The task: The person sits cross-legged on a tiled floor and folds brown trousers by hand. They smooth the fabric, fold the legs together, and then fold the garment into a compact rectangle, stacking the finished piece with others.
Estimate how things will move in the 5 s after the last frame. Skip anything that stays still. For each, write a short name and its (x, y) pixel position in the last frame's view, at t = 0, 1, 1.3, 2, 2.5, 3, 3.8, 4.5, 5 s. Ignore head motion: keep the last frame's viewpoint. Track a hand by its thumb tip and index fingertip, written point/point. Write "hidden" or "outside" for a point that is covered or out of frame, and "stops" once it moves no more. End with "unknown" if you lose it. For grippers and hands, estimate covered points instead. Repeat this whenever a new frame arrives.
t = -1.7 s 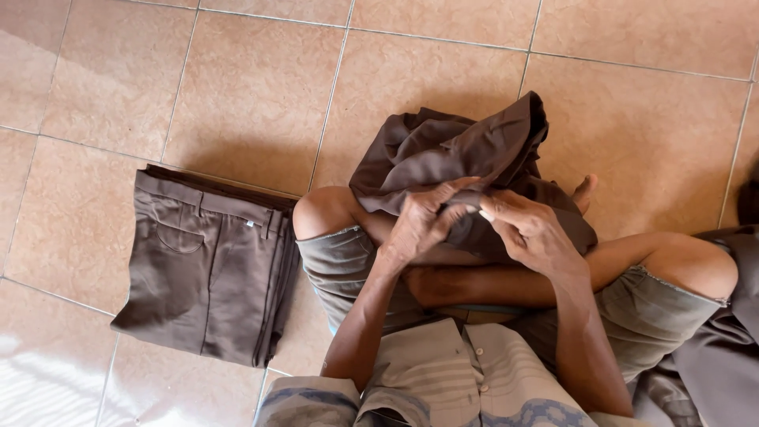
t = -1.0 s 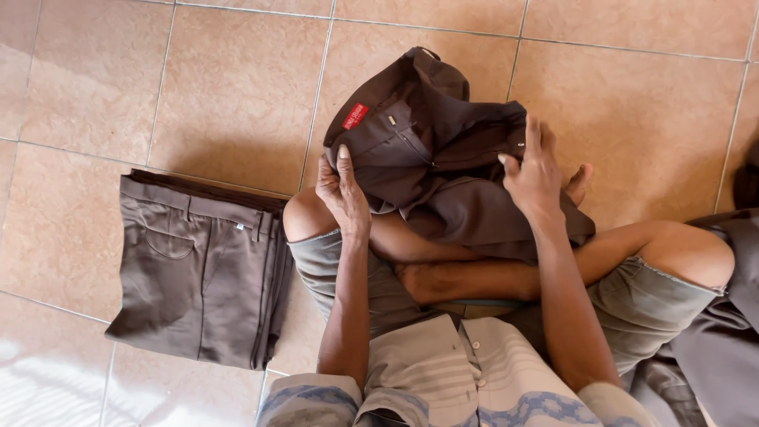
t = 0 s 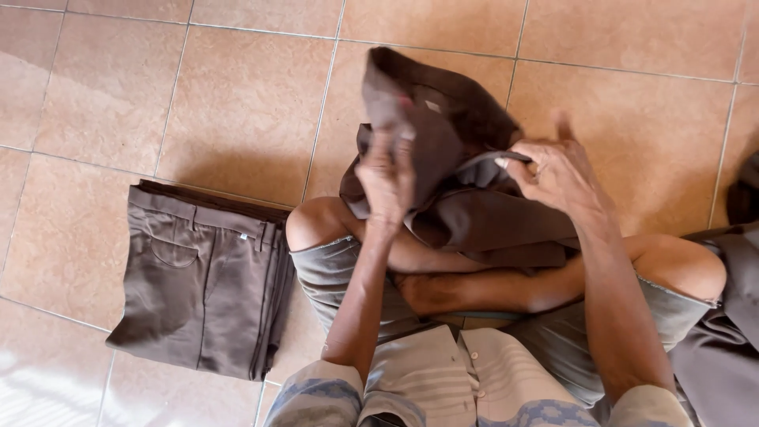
brown trousers: (457, 166) (457, 177) (459, 189) (399, 166) (446, 119) (470, 126) (477, 128) (492, 138) (489, 132)
left hand: (405, 133)/(404, 129) (394, 127)/(391, 107) (450, 158)/(467, 150) (278, 134)/(279, 138) (287, 140)/(288, 144) (279, 155)/(270, 159) (272, 158)/(267, 165) (285, 153)/(280, 159) (284, 152)/(277, 162)
right hand: (510, 164)/(512, 164) (528, 204)/(553, 214) (496, 180)/(484, 177) (471, 230)/(468, 182) (545, 131)/(604, 102) (575, 182)/(584, 180) (618, 154)/(629, 148) (545, 188)/(544, 194) (582, 188)/(584, 194)

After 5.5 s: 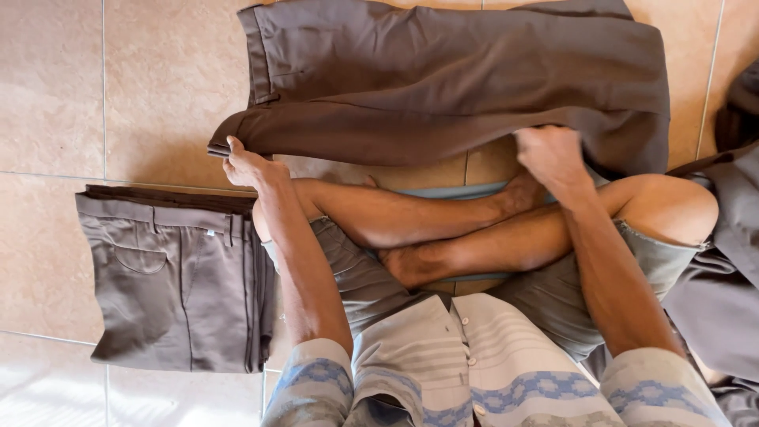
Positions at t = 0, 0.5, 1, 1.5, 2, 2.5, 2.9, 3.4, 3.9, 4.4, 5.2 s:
brown trousers: (457, 83) (451, 75) (460, 82) (455, 51) (412, 76) (391, 88) (433, 18) (430, 68) (393, 87) (400, 78) (401, 84)
left hand: (234, 135)/(227, 152) (231, 137)/(232, 144) (373, 101)/(339, 75) (404, 75)/(416, 52) (280, 77)/(281, 61) (248, 88)/(247, 74) (249, 66)/(250, 47) (392, 124)/(385, 90) (339, 126)/(330, 126) (327, 86)/(323, 85) (383, 132)/(371, 103)
right hand: (523, 144)/(530, 144) (557, 113)/(558, 119) (541, 97)/(539, 98) (568, 93)/(571, 85) (574, 86)/(568, 88) (551, 99)/(541, 84) (660, 77)/(635, 103) (528, 120)/(531, 113) (546, 95)/(558, 92) (578, 53)/(587, 61) (577, 97)/(589, 99)

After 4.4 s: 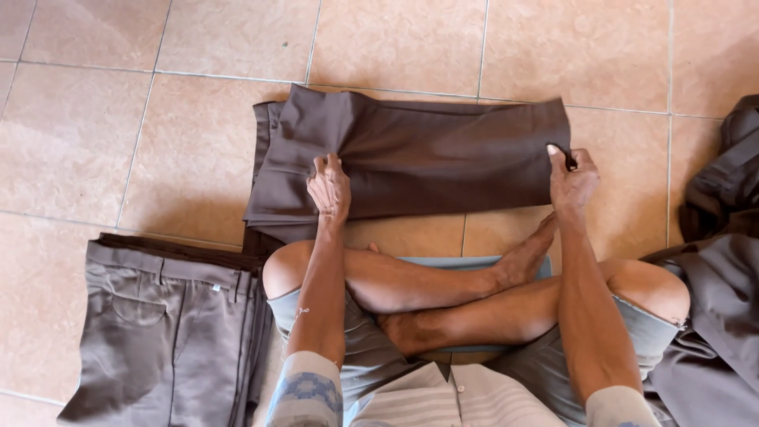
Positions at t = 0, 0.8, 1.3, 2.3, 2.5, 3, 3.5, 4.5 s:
left hand: (338, 162)/(335, 161) (386, 204)/(377, 178) (434, 238)/(430, 213) (439, 246)/(421, 225) (410, 222)/(401, 218) (428, 236)/(429, 220) (385, 178)/(388, 158) (389, 201)/(360, 177)
right hand: (555, 150)/(563, 157) (557, 184)/(567, 186) (565, 181)/(572, 187) (564, 201)/(571, 209) (566, 203)/(574, 195) (580, 167)/(588, 174) (595, 100)/(603, 107) (569, 188)/(580, 192)

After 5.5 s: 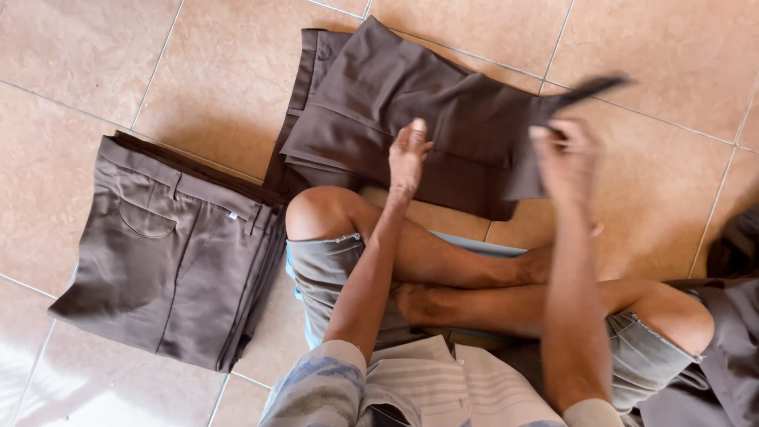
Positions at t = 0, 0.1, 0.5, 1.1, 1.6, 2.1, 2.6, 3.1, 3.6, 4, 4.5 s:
brown trousers: (421, 119) (410, 117) (407, 121) (461, 143) (468, 139) (437, 134) (476, 151) (465, 135) (452, 126) stops
left hand: (424, 123)/(420, 122) (386, 119)/(404, 135) (430, 154)/(417, 152) (399, 144)/(378, 134) (400, 146)/(372, 128) (436, 165)/(419, 162) (452, 186)/(422, 163) (460, 156)/(434, 154) (431, 160)/(424, 157) (429, 170)/(425, 153) (440, 195)/(446, 172)
right hand: (535, 130)/(548, 124) (492, 125)/(484, 121) (510, 166)/(518, 166) (504, 203)/(546, 179) (566, 193)/(569, 189) (562, 160)/(566, 157) (620, 194)/(633, 203) (609, 188)/(607, 197) (608, 168)/(606, 181) (606, 167)/(615, 175) (595, 198)/(603, 209)

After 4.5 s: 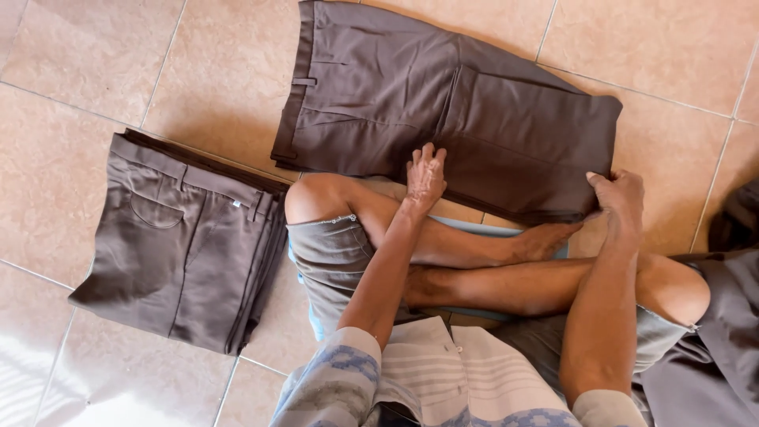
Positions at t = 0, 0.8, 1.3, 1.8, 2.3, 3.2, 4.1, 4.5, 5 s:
brown trousers: (448, 116) (398, 102) (453, 121) (452, 122) (435, 118) (469, 117) (489, 111) (458, 97) (485, 110)
left hand: (437, 180)/(442, 157) (454, 178)/(449, 166) (476, 214)/(476, 216) (457, 144)/(445, 141) (352, 136)/(347, 135) (406, 154)/(388, 116) (441, 163)/(438, 152) (394, 138)/(380, 109) (461, 217)/(453, 174)
right hand: (590, 176)/(599, 186) (443, 97)/(442, 95) (543, 165)/(562, 167) (568, 156)/(554, 167) (490, 153)/(505, 157) (487, 151)/(519, 130) (428, 126)/(457, 122) (459, 71)/(467, 62) (529, 162)/(553, 168)

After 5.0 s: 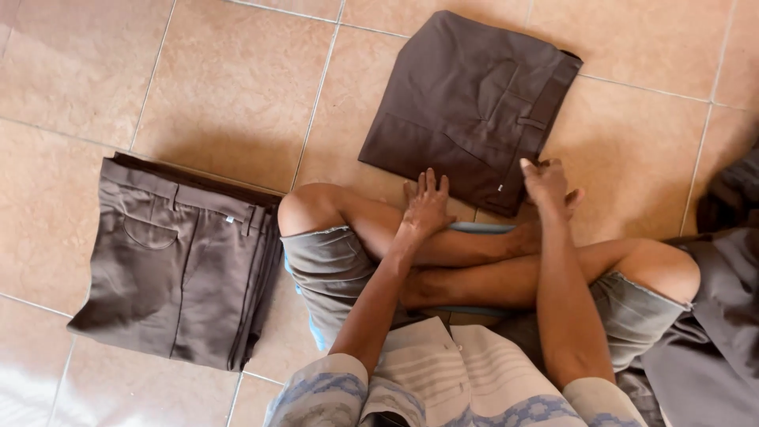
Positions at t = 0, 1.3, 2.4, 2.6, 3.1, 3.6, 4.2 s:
brown trousers: (472, 113) (470, 121) (482, 118) (484, 116) (456, 129) (146, 217) (163, 263)
left hand: (455, 220)/(445, 178) (421, 172)/(399, 135) (405, 137)/(388, 133) (406, 137)/(389, 132) (388, 151)/(379, 134) (27, 303)/(6, 336) (170, 348)/(176, 359)
right hand: (519, 161)/(542, 166) (559, 183)/(552, 159) (531, 152)/(556, 159) (527, 153)/(554, 154) (529, 129)/(542, 124) (227, 106)/(220, 82) (217, 189)/(220, 173)

